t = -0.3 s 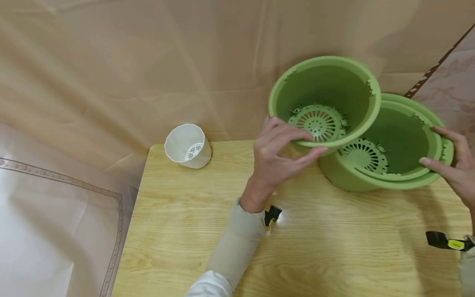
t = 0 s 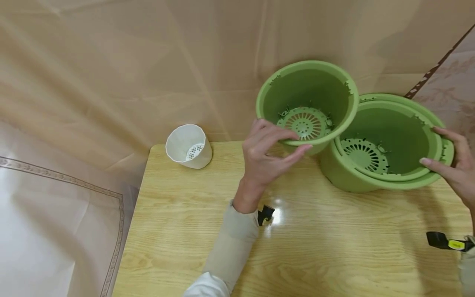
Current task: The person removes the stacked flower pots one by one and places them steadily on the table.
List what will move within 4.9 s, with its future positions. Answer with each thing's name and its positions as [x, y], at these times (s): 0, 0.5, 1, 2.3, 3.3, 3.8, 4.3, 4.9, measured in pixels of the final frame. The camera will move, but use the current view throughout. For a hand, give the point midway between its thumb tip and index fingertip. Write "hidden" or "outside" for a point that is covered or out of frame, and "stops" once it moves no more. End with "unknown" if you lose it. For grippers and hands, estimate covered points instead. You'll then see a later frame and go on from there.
small green flower pot: [307, 107] [296, 110] [283, 117] [259, 124] [248, 130] [244, 134] [239, 137] [234, 140]
left hand: [303, 142] [294, 144] [285, 148] [264, 152] [254, 156] [250, 159] [245, 160] [241, 162]

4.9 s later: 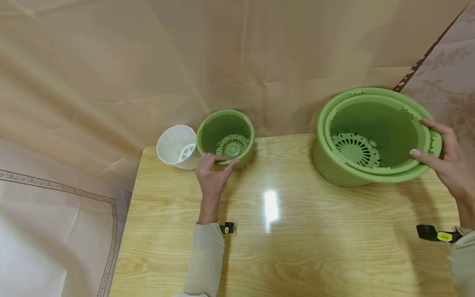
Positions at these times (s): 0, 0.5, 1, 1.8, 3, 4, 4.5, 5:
left hand: [233, 161] [230, 163] [228, 163] [228, 163] [223, 159] [247, 153] [266, 154] [281, 155]

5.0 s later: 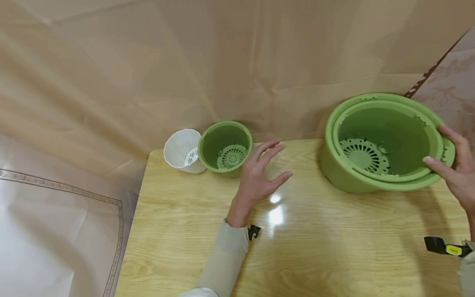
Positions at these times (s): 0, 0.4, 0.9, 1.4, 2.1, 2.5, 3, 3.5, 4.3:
left hand: [289, 160] [302, 159] [320, 160] [337, 163] [356, 169] [363, 170] stops

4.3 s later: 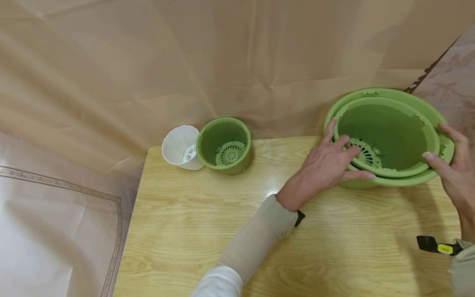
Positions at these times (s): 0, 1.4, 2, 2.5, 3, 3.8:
medium green flower pot: [385, 139] [385, 137] [384, 137] [384, 135] [384, 133] [395, 127]

